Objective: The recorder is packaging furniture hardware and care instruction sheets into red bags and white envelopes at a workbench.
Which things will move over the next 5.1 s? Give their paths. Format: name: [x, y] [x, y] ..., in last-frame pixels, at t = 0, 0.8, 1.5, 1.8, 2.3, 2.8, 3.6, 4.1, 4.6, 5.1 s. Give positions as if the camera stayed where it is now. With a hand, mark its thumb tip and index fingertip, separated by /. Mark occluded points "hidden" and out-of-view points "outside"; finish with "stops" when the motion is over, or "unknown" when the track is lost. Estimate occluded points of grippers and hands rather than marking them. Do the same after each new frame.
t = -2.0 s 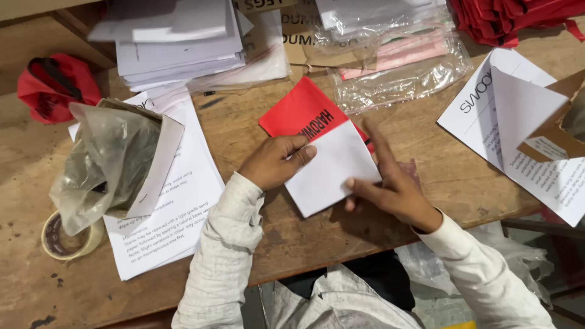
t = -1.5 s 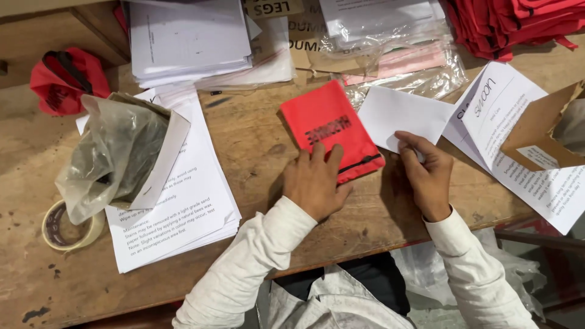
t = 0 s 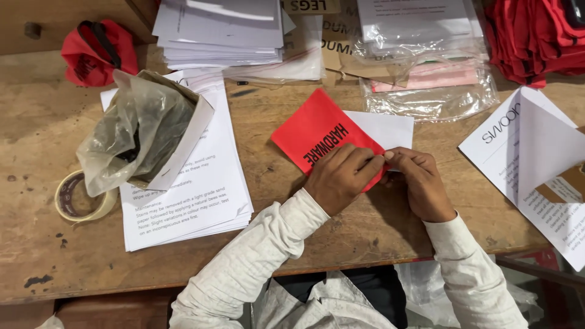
red HARDWARE bag: [324, 142] [333, 143] [330, 143] [332, 140] [329, 140] [331, 141] [333, 137] [357, 133] [351, 134] [362, 158]
folded white paper: [377, 135] [417, 115] [422, 185] [439, 173] [424, 182] [416, 186] [394, 205] [390, 202] [388, 198] [391, 197]
left hand: [369, 169]/[379, 157] [367, 178]/[353, 160] [372, 177]/[362, 164] [368, 173]/[362, 170] [360, 160]/[352, 160] [365, 166]/[356, 166] [377, 155]/[373, 150] [387, 179]/[392, 166] [353, 184]/[359, 175] [377, 190]/[380, 167]
right hand: [392, 154]/[380, 164] [400, 144]/[397, 140] [405, 215]/[398, 206] [426, 199]/[413, 199] [417, 211]/[423, 188] [407, 213]/[409, 191] [378, 231]/[368, 214] [370, 229]/[359, 213] [400, 218]/[397, 203] [394, 212]/[393, 197]

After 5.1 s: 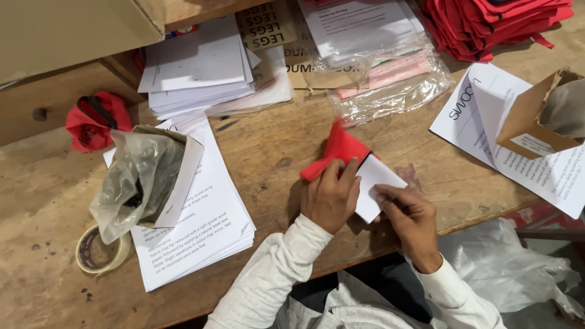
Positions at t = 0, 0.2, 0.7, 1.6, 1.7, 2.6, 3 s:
red HARDWARE bag: [338, 155] [324, 147] [339, 148] [352, 167] [356, 163] outside outside
left hand: [359, 181]/[356, 160] [362, 181]/[367, 161] [355, 192]/[360, 179] [369, 214]/[359, 200] [372, 212]/[359, 198] outside outside
right hand: [383, 199]/[379, 186] [377, 204]/[372, 191] [375, 187]/[372, 175] [366, 172]/[382, 143] [370, 165]/[374, 149] [572, 22]/outside outside

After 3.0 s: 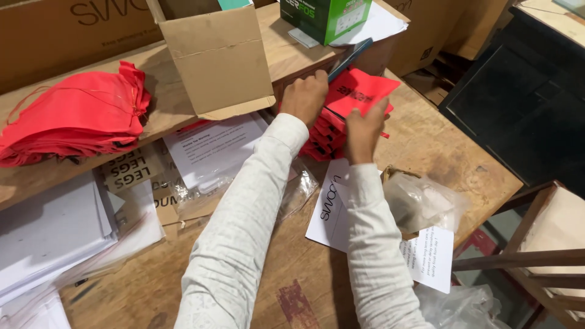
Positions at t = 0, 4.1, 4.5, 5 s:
left hand: [317, 85]/[316, 84] outside outside outside
right hand: [356, 110]/[389, 93] [135, 320]/[129, 306] outside outside

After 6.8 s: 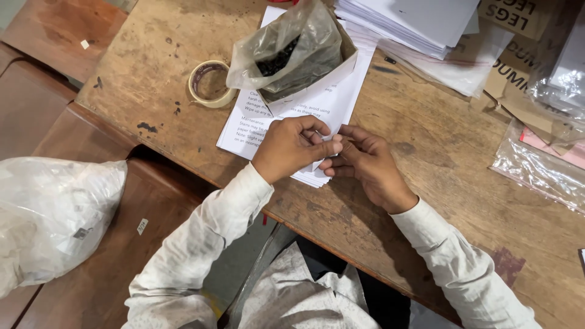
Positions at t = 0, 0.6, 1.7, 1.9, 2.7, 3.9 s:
Swoon wood care sheet: [297, 96] [297, 98] [293, 103] [296, 108] [313, 112] [499, 247]
white box with bag of black hardware: [296, 58] [296, 58] [296, 58] [283, 61] [281, 54] [304, 78]
left hand: [336, 144]/[326, 138] [326, 148]/[327, 142] [302, 134]/[288, 115] [285, 117]/[266, 99] [275, 105]/[256, 102] [475, 187]/[480, 119]
right hand: [342, 141]/[330, 133] [340, 138]/[327, 138] [321, 104]/[324, 103] [321, 102]/[318, 105] [358, 116]/[345, 115] [529, 273]/[543, 249]

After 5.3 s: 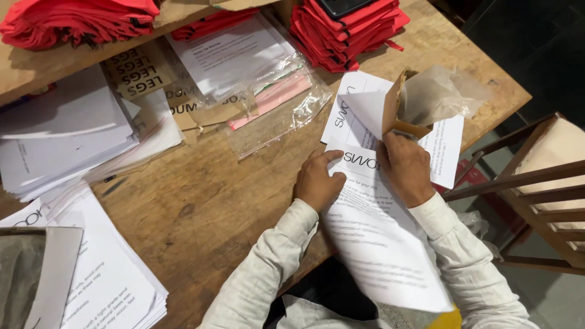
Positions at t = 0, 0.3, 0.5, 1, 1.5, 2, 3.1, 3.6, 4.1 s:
Swoon wood care sheet: [377, 224] [355, 205] [361, 200] [355, 188] [346, 196] [356, 200] [345, 205] [340, 204] [263, 242]
Swoon metal care sheet: [388, 128] [386, 127] [388, 126] [383, 127] [369, 137] [368, 141] [364, 143] [353, 148] [274, 173]
small brown box with plastic liner: [419, 105] [419, 105] [419, 105] [419, 105] [419, 105] [402, 120] [399, 117] [412, 113] [412, 114]
left hand: [337, 175]/[338, 155] [322, 165]/[316, 145] [322, 161]/[316, 141] [321, 158]/[307, 137] [326, 150]/[319, 158] [327, 148]/[321, 151] [318, 154]/[315, 152] [297, 156]/[296, 151] [208, 196]/[208, 188]
right hand: [380, 144]/[389, 147] [378, 142]/[388, 142] [379, 136]/[387, 135] [370, 144]/[377, 144] [347, 173]/[347, 168] [387, 166]/[401, 148] [379, 151]/[399, 144] [394, 146]/[413, 135] [389, 162]/[405, 142]

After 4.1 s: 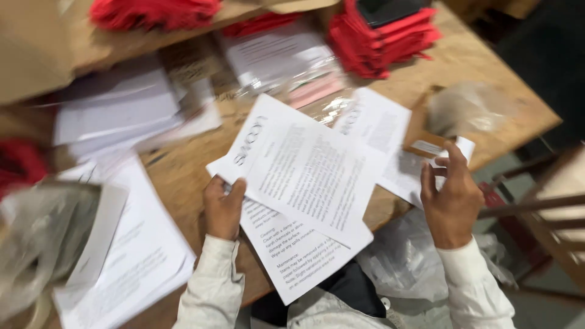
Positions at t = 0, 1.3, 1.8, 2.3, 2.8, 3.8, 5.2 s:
Swoon wood care sheet: [288, 228] [285, 205] [279, 198] [279, 199] [278, 201] [276, 198] [282, 204]
Swoon metal care sheet: [303, 164] [285, 194] [277, 196] [279, 197] [279, 198] [277, 199] [282, 204]
left hand: [241, 179]/[241, 172] [219, 182]/[182, 172] [214, 181]/[195, 170] [213, 182]/[197, 169] [216, 181]/[203, 166] [214, 174]/[210, 161] [230, 175]/[196, 156]
right hand: [421, 162]/[439, 143] [295, 156]/[296, 157] [287, 161]/[290, 166] [291, 161]/[292, 165] [254, 210]/[235, 170] [297, 163]/[292, 161] [299, 152]/[297, 129]

